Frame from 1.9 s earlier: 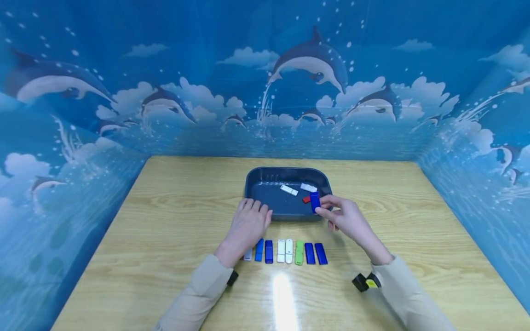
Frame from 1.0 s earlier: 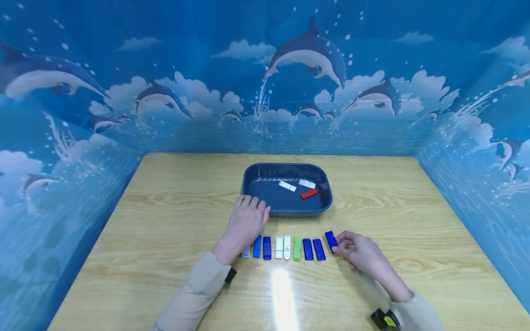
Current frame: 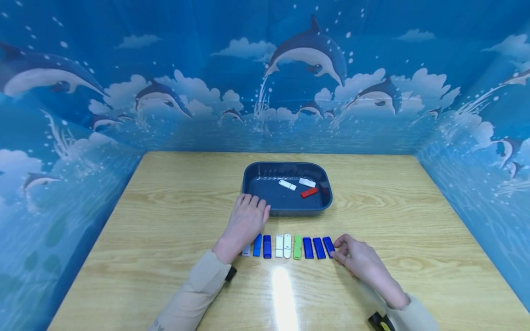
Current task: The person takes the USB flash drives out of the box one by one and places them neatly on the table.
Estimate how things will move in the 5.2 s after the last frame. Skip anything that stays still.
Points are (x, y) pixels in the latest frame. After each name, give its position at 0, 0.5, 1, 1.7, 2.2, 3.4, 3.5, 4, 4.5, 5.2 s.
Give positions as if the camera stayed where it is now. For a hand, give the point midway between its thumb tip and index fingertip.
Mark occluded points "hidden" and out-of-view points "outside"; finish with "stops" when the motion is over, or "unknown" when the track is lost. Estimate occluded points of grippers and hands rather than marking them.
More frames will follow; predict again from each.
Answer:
slim white USB flash drive: (287, 185) (287, 185) (287, 185) (286, 185) (286, 188) (319, 193) (324, 198) (339, 228) (339, 241) (340, 246)
right hand: (333, 250) (331, 221) (306, 189) (289, 187) (290, 192) (319, 198) (324, 203) (342, 233) (342, 247) (346, 250)

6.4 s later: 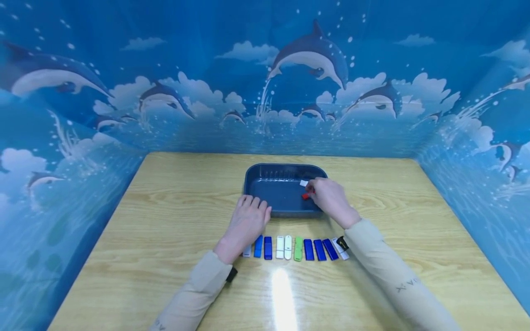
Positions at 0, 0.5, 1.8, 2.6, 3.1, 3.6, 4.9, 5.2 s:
red USB flash drive: (306, 196) (305, 195) (311, 187) (346, 222) (349, 238) (351, 243) (348, 249) (348, 249)
right hand: (308, 193) (312, 190) (312, 193) (346, 228) (353, 241) (353, 248) (344, 218) (325, 197)

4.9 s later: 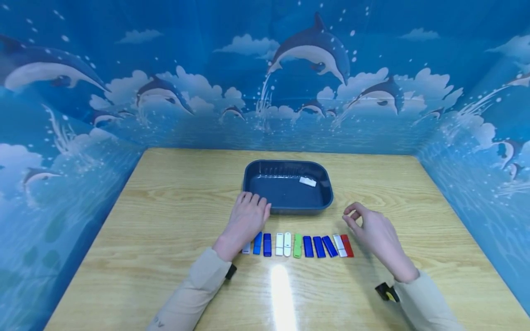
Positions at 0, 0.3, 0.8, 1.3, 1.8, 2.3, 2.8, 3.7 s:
wide white USB flash drive: (308, 181) (308, 181) (304, 181) (302, 184) (300, 182) (310, 180) (347, 199) (357, 244)
right hand: (344, 216) (325, 194) (306, 180) (309, 185) (301, 184) (311, 183) (347, 203) (359, 243)

